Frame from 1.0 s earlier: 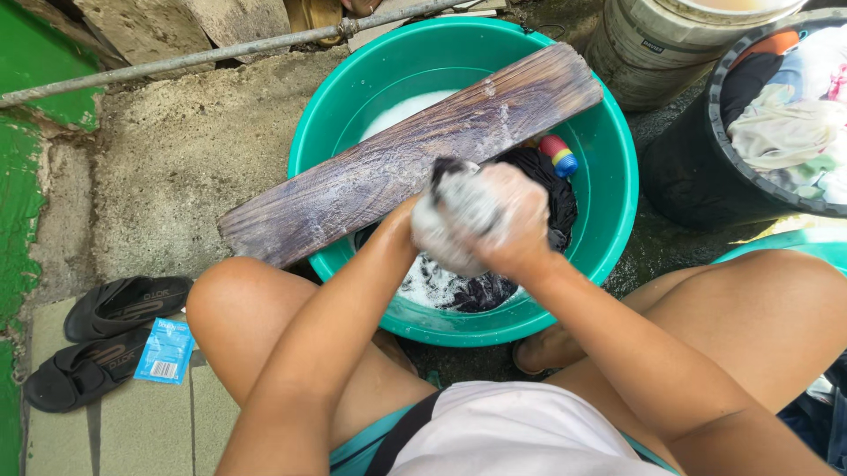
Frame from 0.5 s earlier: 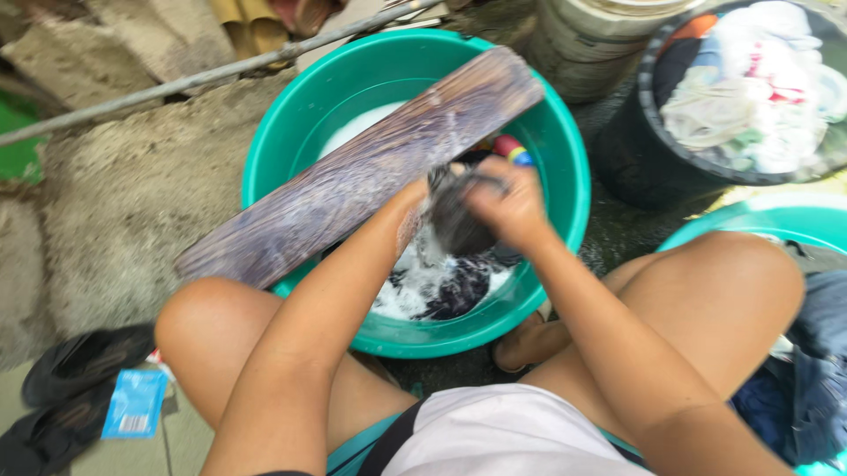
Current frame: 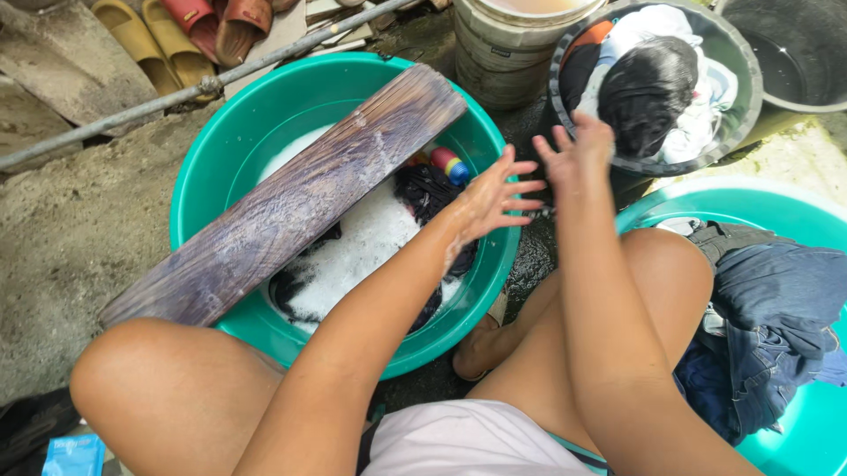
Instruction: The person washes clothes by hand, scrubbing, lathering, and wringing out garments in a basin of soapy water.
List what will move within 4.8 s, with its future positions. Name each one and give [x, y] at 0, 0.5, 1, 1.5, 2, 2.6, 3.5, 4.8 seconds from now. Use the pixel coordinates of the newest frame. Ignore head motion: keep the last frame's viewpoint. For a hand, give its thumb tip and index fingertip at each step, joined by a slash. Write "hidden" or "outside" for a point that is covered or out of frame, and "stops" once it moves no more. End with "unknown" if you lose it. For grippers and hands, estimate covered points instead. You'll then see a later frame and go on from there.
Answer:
black bra: hidden hidden hidden hidden [393, 246] [384, 245] [389, 158] [375, 163]
left hand: [505, 149]/[529, 167] [343, 293]/[319, 273] [405, 317]/[397, 305] [366, 301]/[350, 294] [375, 234]/[369, 246] [351, 237]/[360, 235] [409, 217]/[401, 190] [381, 218]/[377, 213]
right hand: [580, 113]/[584, 114] [434, 230]/[435, 232] [387, 273]/[397, 252] [403, 284]/[394, 257] [402, 220]/[403, 233] [378, 221]/[391, 229] [412, 134]/[396, 128] [374, 81]/[380, 86]

